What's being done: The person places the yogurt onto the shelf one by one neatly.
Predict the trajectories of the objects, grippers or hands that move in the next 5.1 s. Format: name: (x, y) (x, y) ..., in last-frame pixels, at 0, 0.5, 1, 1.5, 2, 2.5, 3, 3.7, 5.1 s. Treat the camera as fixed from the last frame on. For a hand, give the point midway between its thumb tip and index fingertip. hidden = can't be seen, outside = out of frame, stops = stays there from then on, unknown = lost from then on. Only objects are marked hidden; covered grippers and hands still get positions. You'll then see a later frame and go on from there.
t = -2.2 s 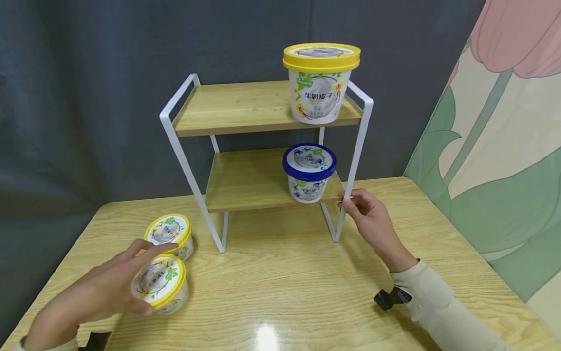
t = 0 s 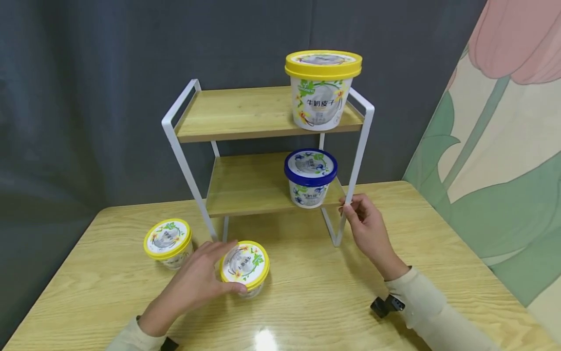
white yogurt tub with yellow lid: (245, 268) (251, 266) (250, 267) (251, 268) (246, 248) (240, 211) (243, 196) (245, 190) (246, 179)
left hand: (248, 264) (256, 264) (248, 265) (253, 267) (241, 243) (234, 208) (237, 193) (238, 185) (239, 175)

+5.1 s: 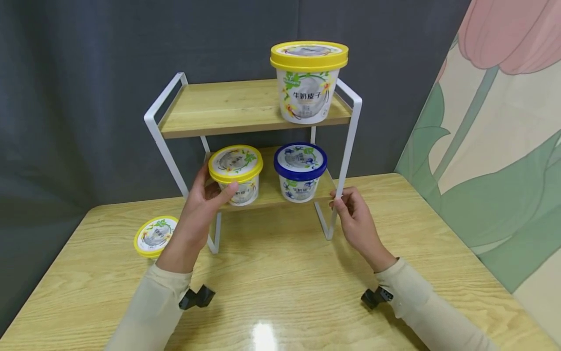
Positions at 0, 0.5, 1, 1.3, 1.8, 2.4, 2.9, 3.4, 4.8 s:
white yogurt tub with yellow lid: (157, 240) (157, 240) (157, 240) (157, 240) (161, 239) (163, 244) (176, 259) (193, 265) (245, 260)
left hand: (229, 171) (226, 208) (184, 229) (177, 232) (162, 233) (165, 242) (179, 258) (197, 264) (246, 256)

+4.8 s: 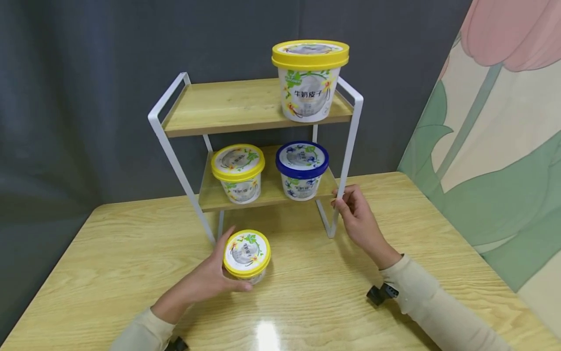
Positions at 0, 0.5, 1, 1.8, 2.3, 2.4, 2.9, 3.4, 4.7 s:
white yogurt tub with yellow lid: (247, 256) (247, 256) (250, 259) (226, 236) (221, 218) (219, 213) (207, 183) (201, 148) (203, 94)
left hand: (249, 254) (249, 255) (251, 256) (229, 234) (221, 209) (218, 202) (200, 171) (193, 135) (193, 73)

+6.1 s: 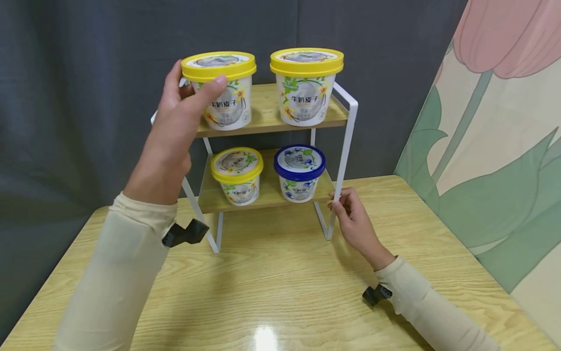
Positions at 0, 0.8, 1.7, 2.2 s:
left hand: (206, 67) (220, 69) (213, 177) (214, 235)

